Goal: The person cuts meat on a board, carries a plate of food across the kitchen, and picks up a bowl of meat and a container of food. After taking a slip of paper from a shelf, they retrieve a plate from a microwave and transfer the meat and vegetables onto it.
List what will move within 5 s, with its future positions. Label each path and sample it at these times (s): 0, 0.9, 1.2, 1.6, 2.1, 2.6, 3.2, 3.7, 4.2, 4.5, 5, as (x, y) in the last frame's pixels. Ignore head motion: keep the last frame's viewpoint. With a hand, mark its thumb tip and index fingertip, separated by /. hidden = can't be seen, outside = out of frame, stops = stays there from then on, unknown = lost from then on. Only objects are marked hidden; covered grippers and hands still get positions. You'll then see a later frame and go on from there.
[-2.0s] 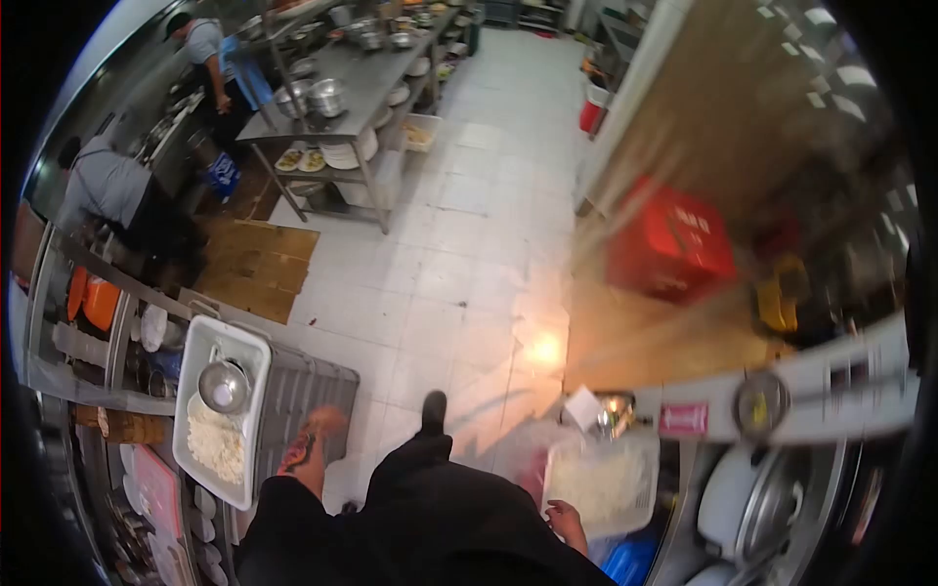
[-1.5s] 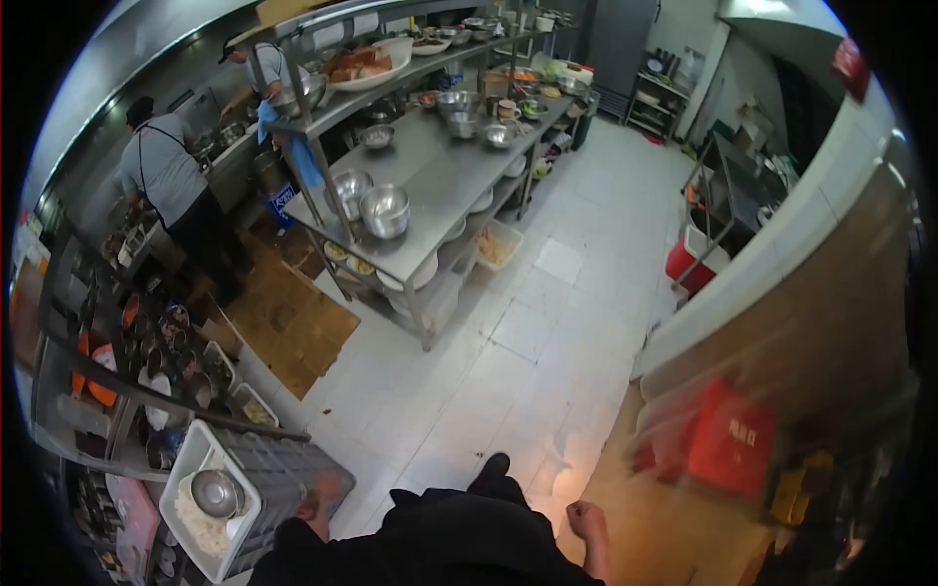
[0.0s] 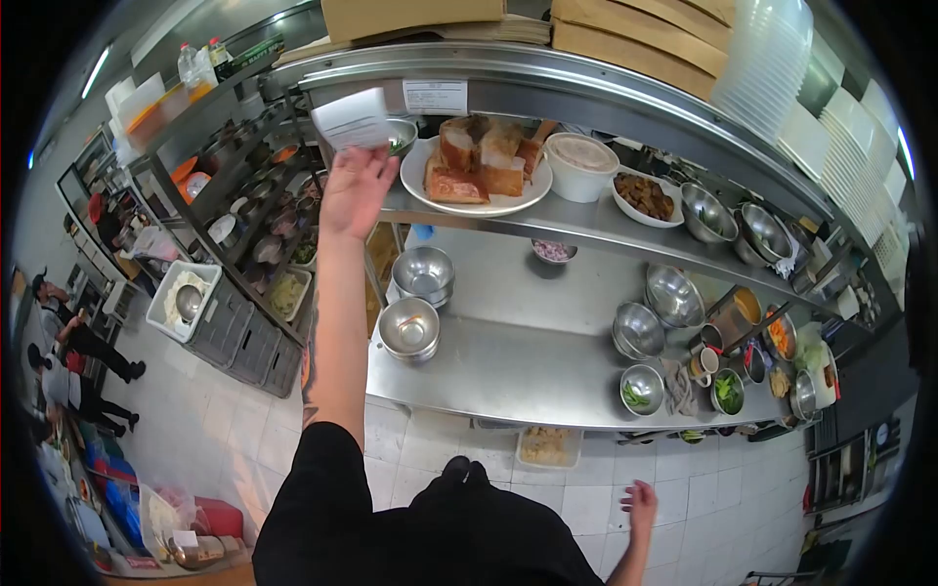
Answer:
white paper slip: (352, 120) (751, 318) (815, 236) (774, 234) stops
red-handled kitchen knife: hidden (834, 377) (834, 377) (834, 377) (834, 377) (834, 377) (834, 377) (834, 371) (835, 413) (834, 420) (839, 414)
left hand: (356, 141)/(360, 128) (491, 395)/(490, 373) (542, 400)/(537, 393) (643, 424)/(639, 420) (757, 424)/(756, 423) (806, 430)/(806, 425) (793, 397)/(784, 392) (833, 391)/(833, 379) (833, 382)/(833, 363) stops
right hand: (635, 484)/(635, 478) (762, 321)/(774, 312) (824, 241)/(823, 233) (785, 242)/(789, 232) (813, 385)/(817, 368) (768, 510)/(767, 504) (810, 467)/(809, 466) (837, 388)/(839, 380) (842, 426)/(838, 426) stops

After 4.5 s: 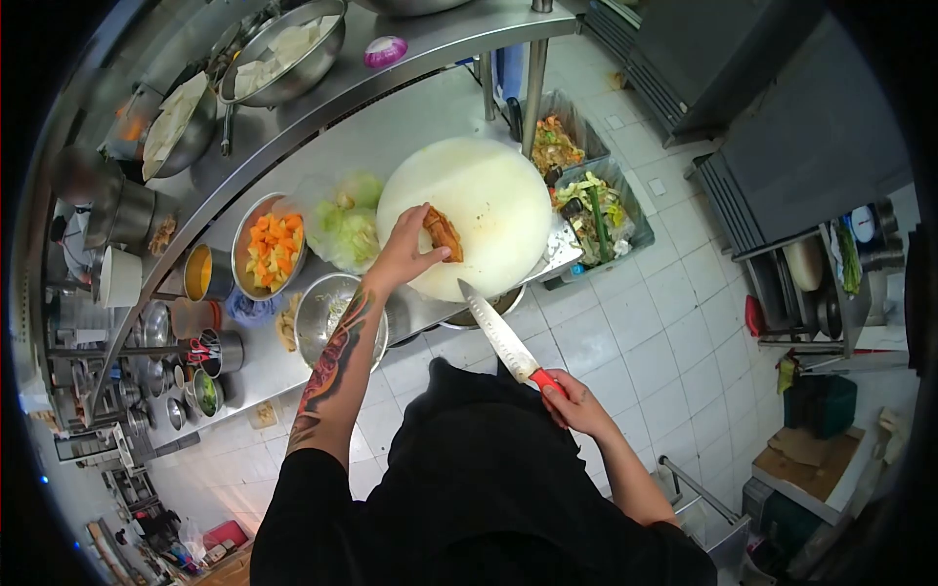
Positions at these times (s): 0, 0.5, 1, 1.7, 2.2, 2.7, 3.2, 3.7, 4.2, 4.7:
red-handled kitchen knife: (509, 344) (529, 323) (516, 329) (519, 334) (482, 301) (468, 322) (276, 456) (210, 481) (166, 436) (158, 433)
piece of browned meat: (443, 234) (442, 235) (437, 236) (439, 235) (444, 239) (433, 267) (247, 433) (203, 470) (167, 426) (179, 408)
left hand: (446, 248)/(427, 201) (443, 241)/(420, 200) (434, 242)/(408, 203) (427, 243)/(407, 208) (447, 251)/(431, 204) (434, 286)/(413, 243) (249, 452)/(234, 447) (201, 478)/(191, 468) (169, 432)/(158, 421) (174, 417)/(167, 406)
right hand: (547, 383)/(538, 375) (546, 380)/(548, 364) (546, 374)/(543, 359) (548, 374)/(546, 372) (501, 326)/(496, 328) (493, 351)/(491, 349) (308, 460)/(312, 456) (225, 476)/(231, 475) (177, 434)/(183, 436) (169, 429)/(175, 433)

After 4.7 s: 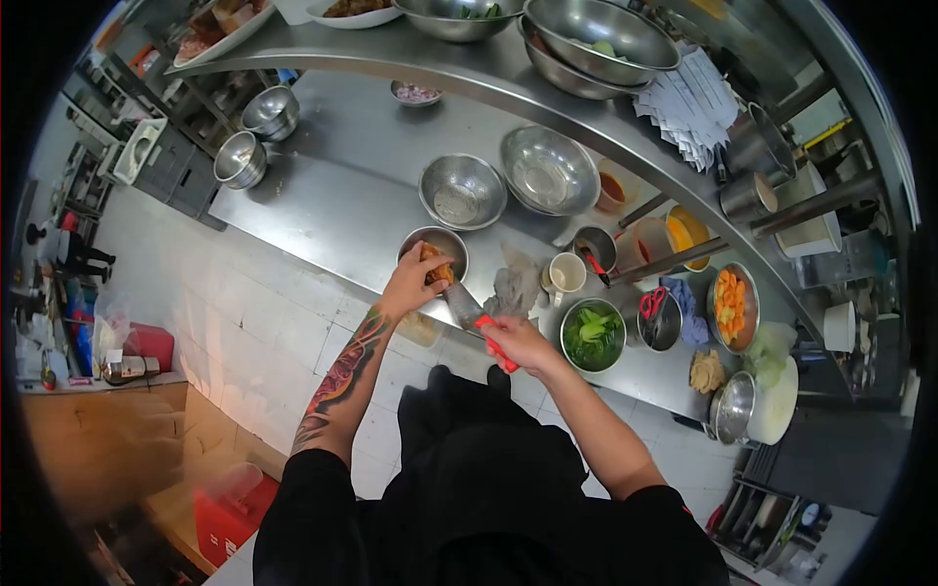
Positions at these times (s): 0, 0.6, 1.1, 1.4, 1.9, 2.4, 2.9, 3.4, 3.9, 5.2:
red-handled kitchen knife: (471, 315) (726, 442) (784, 411) (783, 408) (768, 417) (768, 417) hidden hidden hidden hidden
piece of browned meat: (437, 267) (428, 260) (413, 258) (431, 262) (437, 263) (366, 253) (130, 245) (86, 265) (70, 266) (59, 336)
small steel bowl: (434, 256) (432, 257) (416, 253) (433, 259) (434, 259) (363, 250) (128, 244) (85, 266) (69, 267) (59, 338)
green beans: (426, 264) (426, 264) (426, 264) (426, 264) (426, 264) (362, 257) (142, 255) (97, 275) (81, 272) hidden
left hand: (446, 284)/(452, 257) (444, 280)/(457, 252) (433, 276)/(445, 246) (441, 291)/(444, 250) (357, 426)/(339, 400) (226, 413)/(217, 402) (256, 432)/(260, 440) (116, 337)/(116, 341) (119, 322)/(123, 326) unknown
right hand: (489, 324)/(491, 339) (720, 471)/(709, 470) (769, 424)/(776, 418) (766, 408)/(767, 404) (474, 264)/(480, 258) (384, 242)/(388, 240) (135, 226)/(138, 229) (90, 252)/(92, 256) (72, 256)/(74, 260) (62, 334)/(63, 335)

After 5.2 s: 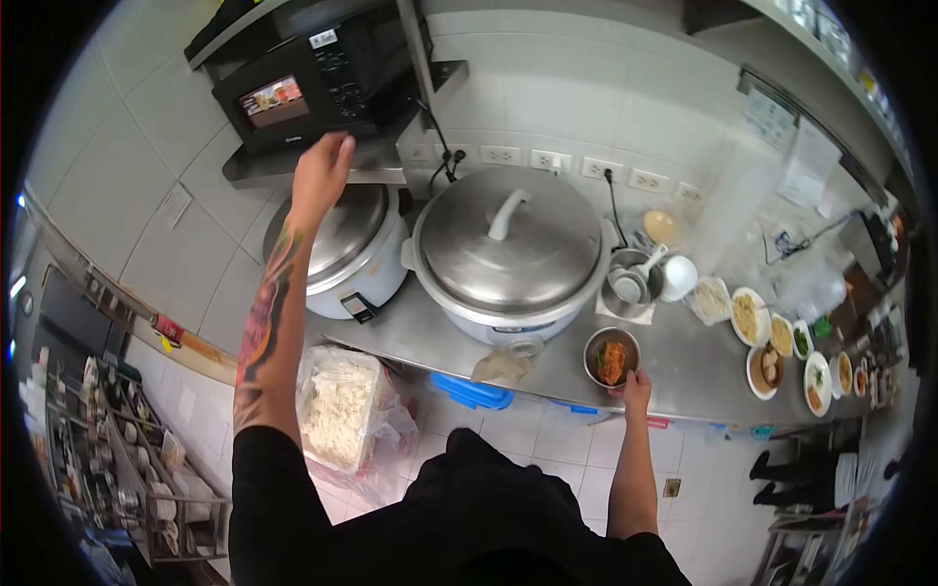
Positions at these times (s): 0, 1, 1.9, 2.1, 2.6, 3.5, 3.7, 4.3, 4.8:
black microwave door: (273, 100) (235, 128) (181, 177) (181, 177) (186, 175) (271, 107) (277, 105) (300, 102) (300, 102)
white plate with a mound of rice: hidden (275, 96) (312, 88) (303, 85) (255, 131) (698, 413) (690, 407) (673, 367) (673, 367)
left hand: (351, 139)/(346, 136) (316, 183)/(311, 164) (199, 234)/(193, 224) (198, 234)/(186, 224) (181, 240)/(174, 232) (327, 126)/(312, 106) (310, 118)/(304, 105) (614, 353)/(613, 333) (608, 364)/(596, 338)
right hand: (629, 365)/(625, 367) (359, 223)/(353, 199) (310, 90)/(315, 88) (305, 90)/(308, 85) (271, 137)/(270, 141) (708, 460)/(697, 453) (693, 445)/(683, 440) (657, 414)/(648, 420) (630, 337)/(623, 326)

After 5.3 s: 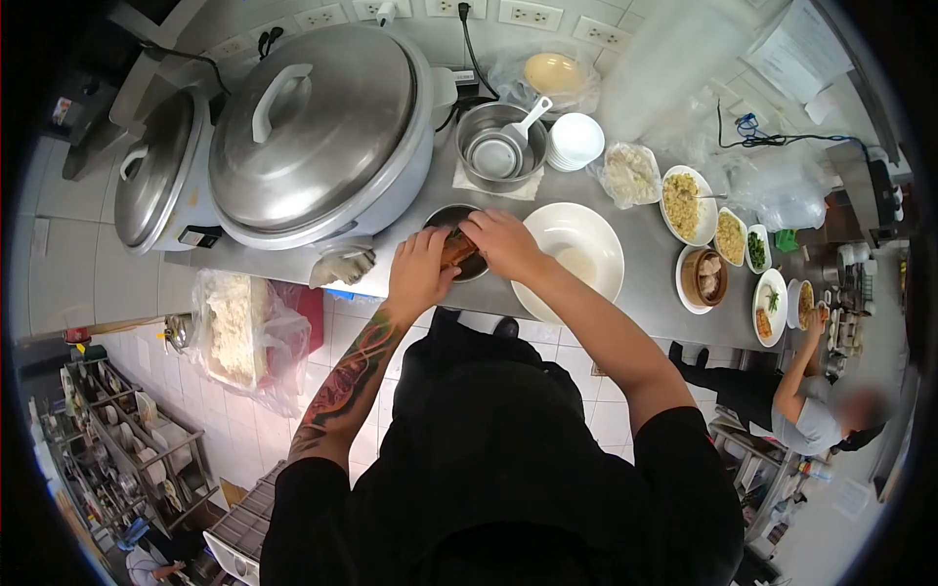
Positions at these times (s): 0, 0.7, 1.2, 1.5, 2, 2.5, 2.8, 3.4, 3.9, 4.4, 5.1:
piece of browned meat: (457, 248) (455, 255) (453, 254) (453, 248) (507, 256) (568, 313) (555, 296) (554, 301) (556, 299) (548, 261) (552, 242)
left hand: (457, 269)/(446, 227) (444, 260)/(440, 238) (441, 255)/(446, 226) (439, 252)/(448, 222) (494, 263)/(505, 234) (552, 317)/(568, 296) (536, 300)/(558, 283) (527, 289)/(554, 286) (529, 285)/(553, 281) (539, 243)/(562, 240) (422, 254)/(411, 236)
right hand: (483, 239)/(470, 227) (467, 242)/(463, 231) (462, 253)/(463, 234) (462, 250)/(463, 232) (515, 265)/(516, 245) (565, 321)/(570, 302) (545, 304)/(556, 292) (565, 316)/(568, 297) (570, 315)/(571, 299) (528, 298)/(542, 272) (498, 264)/(494, 255)

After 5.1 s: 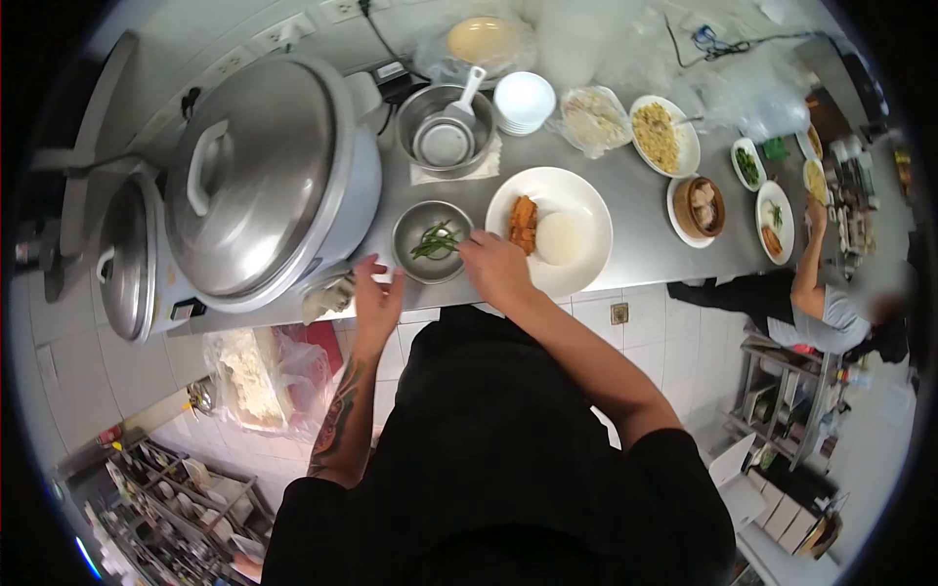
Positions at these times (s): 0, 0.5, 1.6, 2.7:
small steel bowl: (434, 242) (434, 259) (500, 263) (489, 261)
green beans: (435, 242) (427, 253) (557, 244) (557, 244)
left hand: (396, 266)/(380, 251) (412, 280)/(409, 283) (468, 280)/(459, 285) (460, 281)/(453, 284)
right hand: (473, 256)/(468, 247) (457, 249)/(457, 243) (492, 268)/(491, 259) (559, 226)/(561, 224)

